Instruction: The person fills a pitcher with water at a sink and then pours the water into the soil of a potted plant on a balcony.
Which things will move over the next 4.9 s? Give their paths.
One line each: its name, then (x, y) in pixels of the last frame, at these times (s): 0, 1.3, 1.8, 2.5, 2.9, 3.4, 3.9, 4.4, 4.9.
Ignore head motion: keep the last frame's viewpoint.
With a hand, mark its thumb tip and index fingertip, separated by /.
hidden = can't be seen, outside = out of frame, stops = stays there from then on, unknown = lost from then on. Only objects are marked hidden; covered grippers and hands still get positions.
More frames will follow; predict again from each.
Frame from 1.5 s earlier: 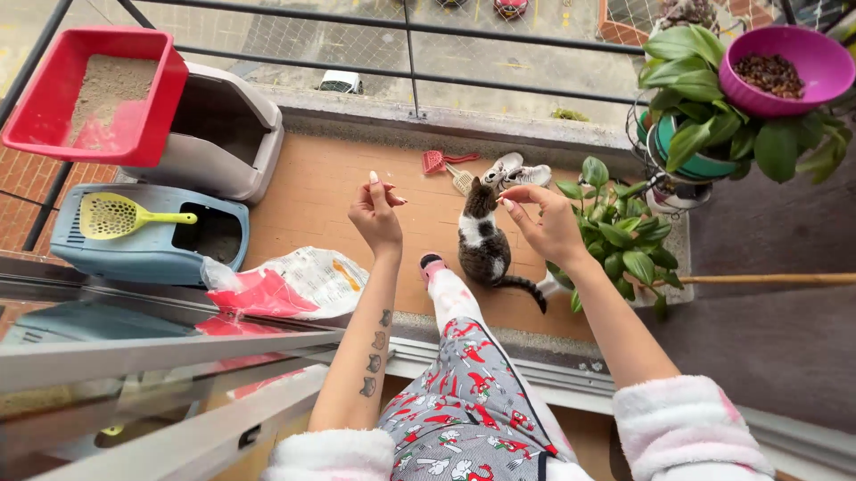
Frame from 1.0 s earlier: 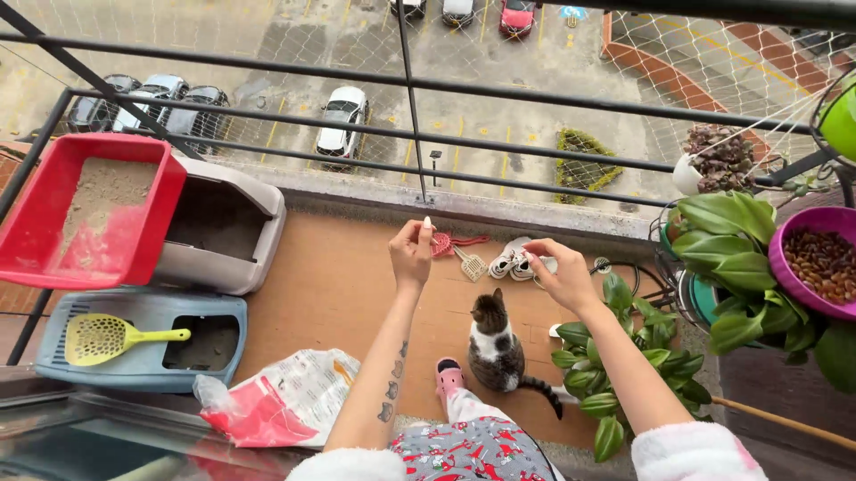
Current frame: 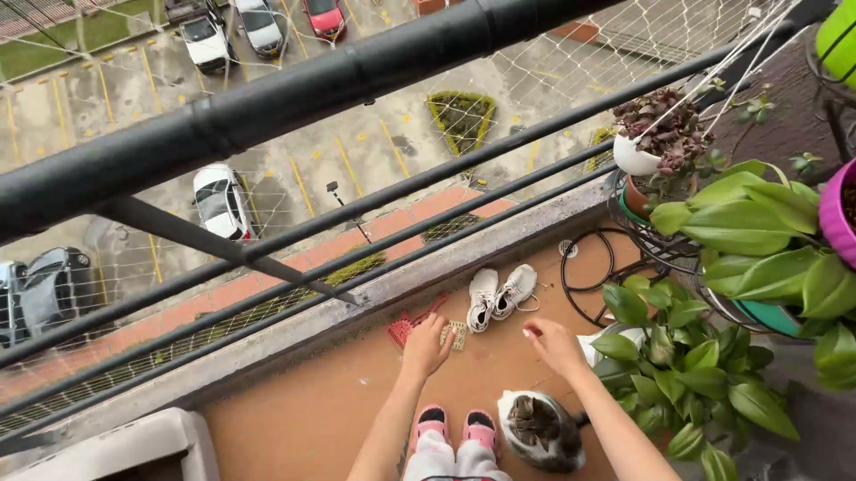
pair of white sneakers: (498, 295) (504, 309) (528, 347) outside outside outside outside outside hidden
left hand: (455, 331)/(449, 325) (480, 327)/(484, 321) (508, 337)/(516, 330) (687, 468)/(691, 439) outside outside outside outside unknown
right hand: (528, 333)/(523, 326) (503, 333)/(498, 315) (540, 363)/(524, 334) outside/(646, 450) outside outside outside unknown

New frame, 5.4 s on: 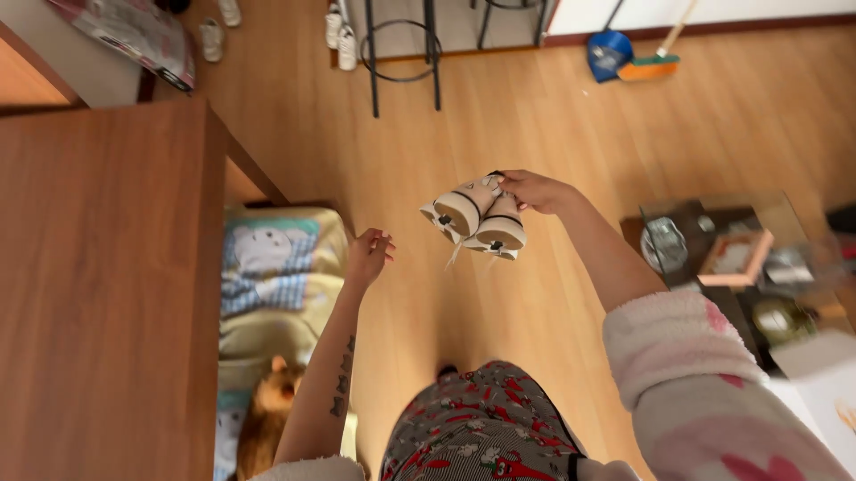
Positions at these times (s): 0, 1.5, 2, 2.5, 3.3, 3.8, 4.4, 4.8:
pair of white sneakers: (476, 220) (223, 10) (188, 62) (191, 110) outside hidden hidden hidden
left hand: (386, 238)/(391, 241) (149, 9)/(163, 19) (124, 53)/(137, 56) (146, 103)/(153, 103) outside/(3, 17) outside (336, 53)/(326, 58) (384, 159)/(372, 160)
right hand: (496, 182)/(491, 185) outside (177, 47)/(182, 52) (197, 102)/(198, 105) outside outside (292, 21)/(297, 27) (353, 160)/(357, 160)

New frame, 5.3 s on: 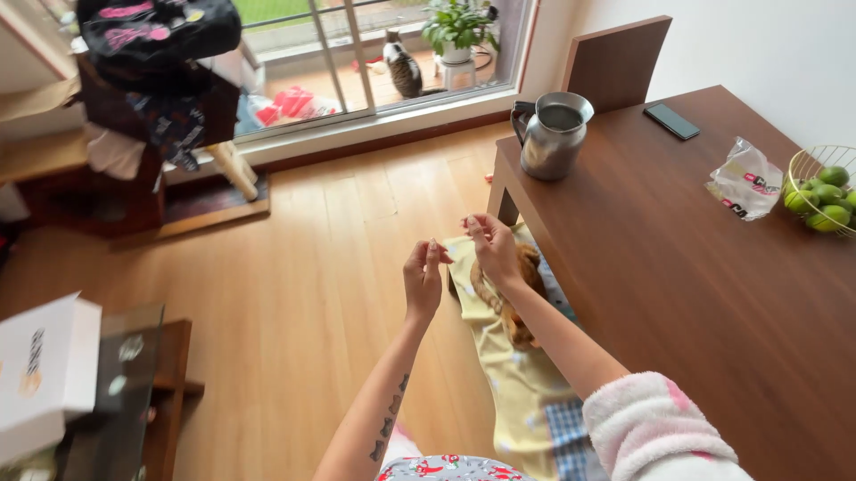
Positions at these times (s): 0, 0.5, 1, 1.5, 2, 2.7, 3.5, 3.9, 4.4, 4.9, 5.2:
metal pitcher with black handle: (554, 136) (554, 136) (563, 131) (561, 133) (562, 132) (562, 134) (456, 73) (430, 55) (449, 15) outside outside
left hand: (432, 241)/(446, 253) (414, 129)/(427, 138) (472, 89)/(483, 94) (521, 84)/(532, 89) (557, 89)/(566, 98) (552, 69)/(570, 92) (424, 34)/(445, 41) (398, 16)/(418, 31) outside outside outside
right hand: (469, 217)/(462, 222) (476, 127)/(488, 132) (522, 101)/(532, 125) (535, 98)/(530, 115) (554, 105)/(524, 122) (551, 126)/(529, 140) (459, 70)/(453, 87) (436, 50)/(431, 61) (456, 7)/(456, 18) outside outside

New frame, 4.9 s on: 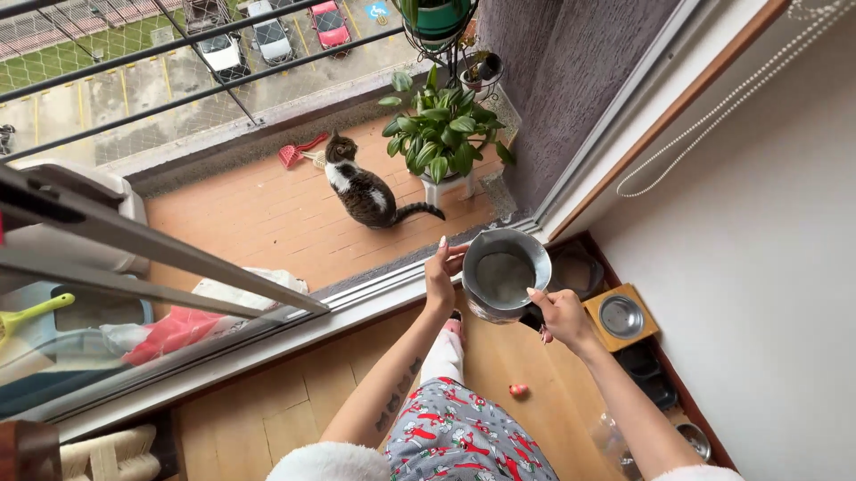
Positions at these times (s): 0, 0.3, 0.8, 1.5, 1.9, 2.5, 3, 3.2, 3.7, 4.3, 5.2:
metal pitcher with black handle: (506, 277) (509, 196) (494, 173) (485, 183) (481, 182) (461, 178) stops
left hand: (442, 240)/(471, 243) (455, 166)/(478, 176) (455, 154)/(470, 156) (458, 164)/(466, 164) (457, 172)/(458, 169) (442, 159)/(444, 150) stops
right hand: (532, 294)/(539, 326) (532, 218)/(539, 245) (510, 183)/(516, 203) (499, 188)/(502, 207) (495, 191)/(495, 209) (475, 185)/(476, 203) (467, 180)/(468, 196) (466, 178)/(466, 193) (469, 177)/(469, 192) (471, 173)/(472, 187) (472, 169)/(475, 181)

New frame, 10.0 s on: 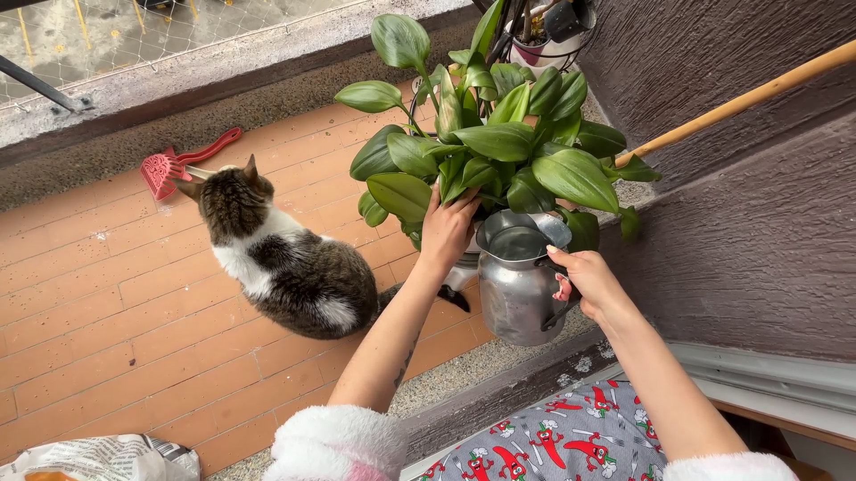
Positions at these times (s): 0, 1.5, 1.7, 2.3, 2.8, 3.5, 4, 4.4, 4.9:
metal pitcher with black handle: (522, 277) (522, 276) (523, 275) (524, 275) (524, 273) (545, 294) (586, 329) (593, 348) (596, 341)
left hand: (473, 220)/(481, 200) (472, 218)/(480, 199) (472, 220)/(480, 200) (471, 217)/(481, 198) (472, 216)/(481, 198) (478, 230)/(483, 219) (537, 290)/(541, 275) (554, 302)/(550, 301) (549, 293)/(556, 289)
right hand: (551, 251)/(557, 277) (547, 248)/(555, 275) (548, 246)/(555, 275) (548, 245)/(553, 272) (552, 248)/(556, 274) (580, 298)/(574, 327) (623, 346)/(615, 374) (651, 372)/(648, 404) (705, 357)/(678, 409)

